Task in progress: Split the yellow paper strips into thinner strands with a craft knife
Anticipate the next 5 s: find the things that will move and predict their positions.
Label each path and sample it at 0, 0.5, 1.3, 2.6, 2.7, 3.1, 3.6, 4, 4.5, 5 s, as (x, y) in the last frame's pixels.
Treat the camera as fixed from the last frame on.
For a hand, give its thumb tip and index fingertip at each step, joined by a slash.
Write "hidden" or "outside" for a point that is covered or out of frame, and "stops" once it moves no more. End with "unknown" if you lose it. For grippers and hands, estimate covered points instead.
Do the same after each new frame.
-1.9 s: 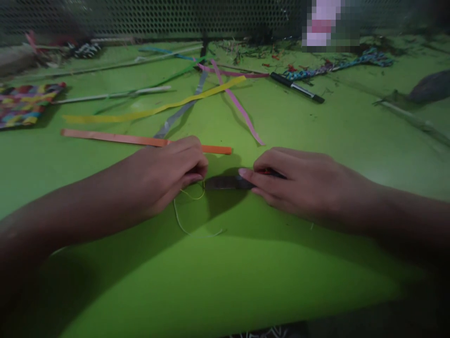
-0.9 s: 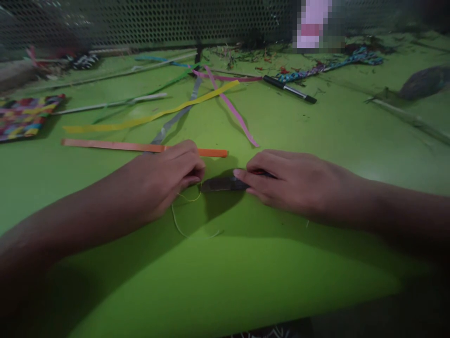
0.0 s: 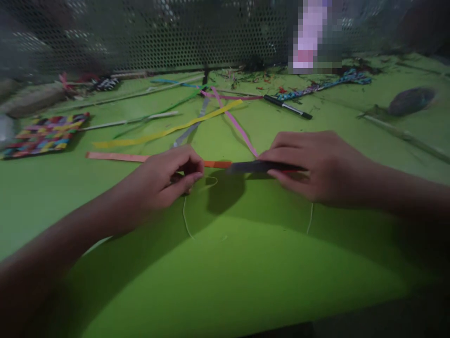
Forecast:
orange craft knife: (271, 168) (324, 163) stops
left hand: (200, 175)/(199, 179) (197, 171)/(201, 174) (206, 183)/(213, 186) (213, 182)/(210, 185) (214, 182)/(211, 185) (215, 181)/(210, 186) (215, 186)/(214, 186) (224, 188)/(216, 190) (218, 180)/(212, 184) (200, 162)/(197, 165)
right hand: (271, 176)/(258, 170) (222, 178)/(221, 170) (236, 176)/(228, 181) (228, 175)/(224, 180) (229, 176)/(225, 181) (228, 177)/(226, 184) (235, 173)/(232, 183) (256, 140)/(255, 147) (279, 115)/(279, 119) (319, 107)/(321, 113)

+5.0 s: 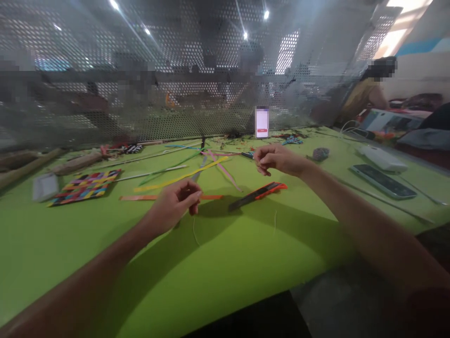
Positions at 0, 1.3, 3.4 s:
left hand: (204, 194)/(201, 196) (207, 194)/(208, 185) (161, 177)/(165, 176)
right hand: (259, 163)/(263, 164) (330, 145)/(328, 145) unknown

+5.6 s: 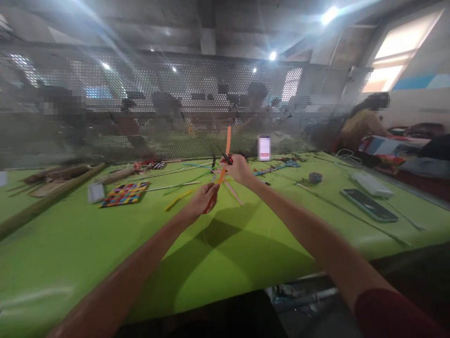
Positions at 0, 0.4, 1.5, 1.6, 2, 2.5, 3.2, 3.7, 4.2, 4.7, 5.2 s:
orange craft knife: (229, 161) (224, 149) (213, 147) (213, 146) (236, 146) (229, 210) (235, 204) (235, 206) stops
orange paper strip: (223, 173) (221, 162) (209, 162) (210, 162) (210, 160) (215, 196) (203, 179) (194, 174) (187, 171) (180, 168) (178, 170)
left hand: (221, 183)/(215, 195) (217, 180)/(212, 193) (204, 172)/(199, 195) (205, 172)/(200, 195) (203, 173)/(199, 195) (222, 187)/(217, 199) (228, 197)/(226, 198) (232, 207)/(233, 209) stops
right hand: (222, 164)/(221, 166) (219, 153)/(217, 154) (208, 151)/(207, 153) (208, 152)/(208, 153) (229, 146)/(229, 140) (222, 206)/(229, 214) (231, 202)/(232, 209) (227, 203)/(232, 211) (224, 207)/(230, 214) (219, 210)/(227, 215) (224, 207)/(227, 215)

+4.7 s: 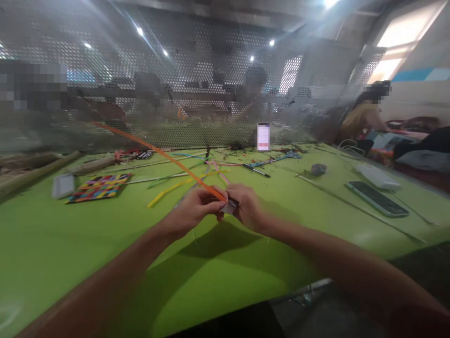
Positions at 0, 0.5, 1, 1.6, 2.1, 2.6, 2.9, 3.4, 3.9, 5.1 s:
orange paper strip: (165, 154) (163, 156) (173, 158) (176, 161) (181, 159) (188, 162) (183, 157) (185, 159) (179, 156) (177, 158)
left hand: (230, 204)/(230, 205) (230, 204)/(230, 205) (231, 203)/(231, 208) (232, 206)/(229, 212) (232, 207)/(230, 212) (233, 211)/(229, 217) (234, 211)/(229, 219) (232, 213)/(229, 219) (232, 214)/(228, 220) (230, 207)/(226, 215)
right hand: (215, 205)/(225, 212) (220, 202)/(224, 212) (224, 202)/(228, 210) (221, 204)/(227, 211) (220, 203)/(228, 210) (223, 205)/(231, 211) (221, 205)/(230, 210) (223, 205)/(231, 210) (221, 206)/(231, 210) (227, 200)/(233, 208)

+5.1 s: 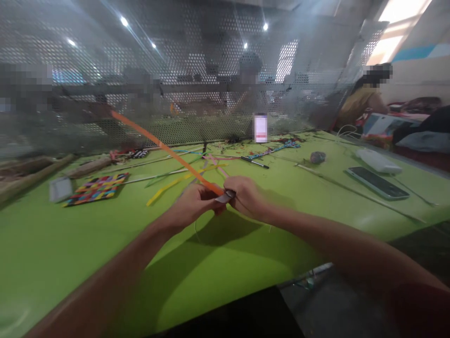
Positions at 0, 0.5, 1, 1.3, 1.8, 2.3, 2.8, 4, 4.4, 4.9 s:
orange craft knife: (229, 195) (235, 190) (234, 186) (237, 179) (235, 184) (237, 181) (249, 157) (325, 111) (376, 85) (330, 104)
orange paper strip: (170, 152) (199, 172) (201, 163) (210, 176) (205, 168) (218, 180) (235, 182) (258, 172) (258, 169) (246, 191)
left hand: (229, 199)/(226, 207) (221, 200)/(223, 201) (224, 199)/(221, 201) (224, 200)/(221, 201) (222, 200)/(221, 203) (226, 209)/(226, 210) (233, 216)/(229, 217) (228, 215)/(222, 214) (218, 209)/(210, 207) (210, 203)/(203, 205)
right hand: (226, 193)/(232, 200) (226, 190)/(217, 189) (226, 185)/(224, 190) (228, 181)/(227, 184) (223, 189)/(220, 191) (227, 183)/(232, 186) (245, 159)/(249, 161) (309, 109)/(312, 109) (352, 90)/(359, 95) unknown

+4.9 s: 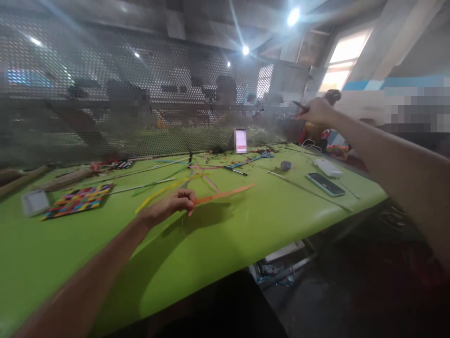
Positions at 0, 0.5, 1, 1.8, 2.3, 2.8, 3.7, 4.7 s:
orange craft knife: (285, 126) (242, 144) (210, 169) (218, 200) stops
orange paper strip: (225, 194) (237, 189) stops
left hand: (194, 205)/(189, 208) (203, 192)/(202, 190) (197, 183)/(197, 185) (187, 175)/(194, 177) (188, 180)/(192, 173) (198, 188)/(199, 182) (195, 193)/(198, 185) (157, 177)/(161, 173)

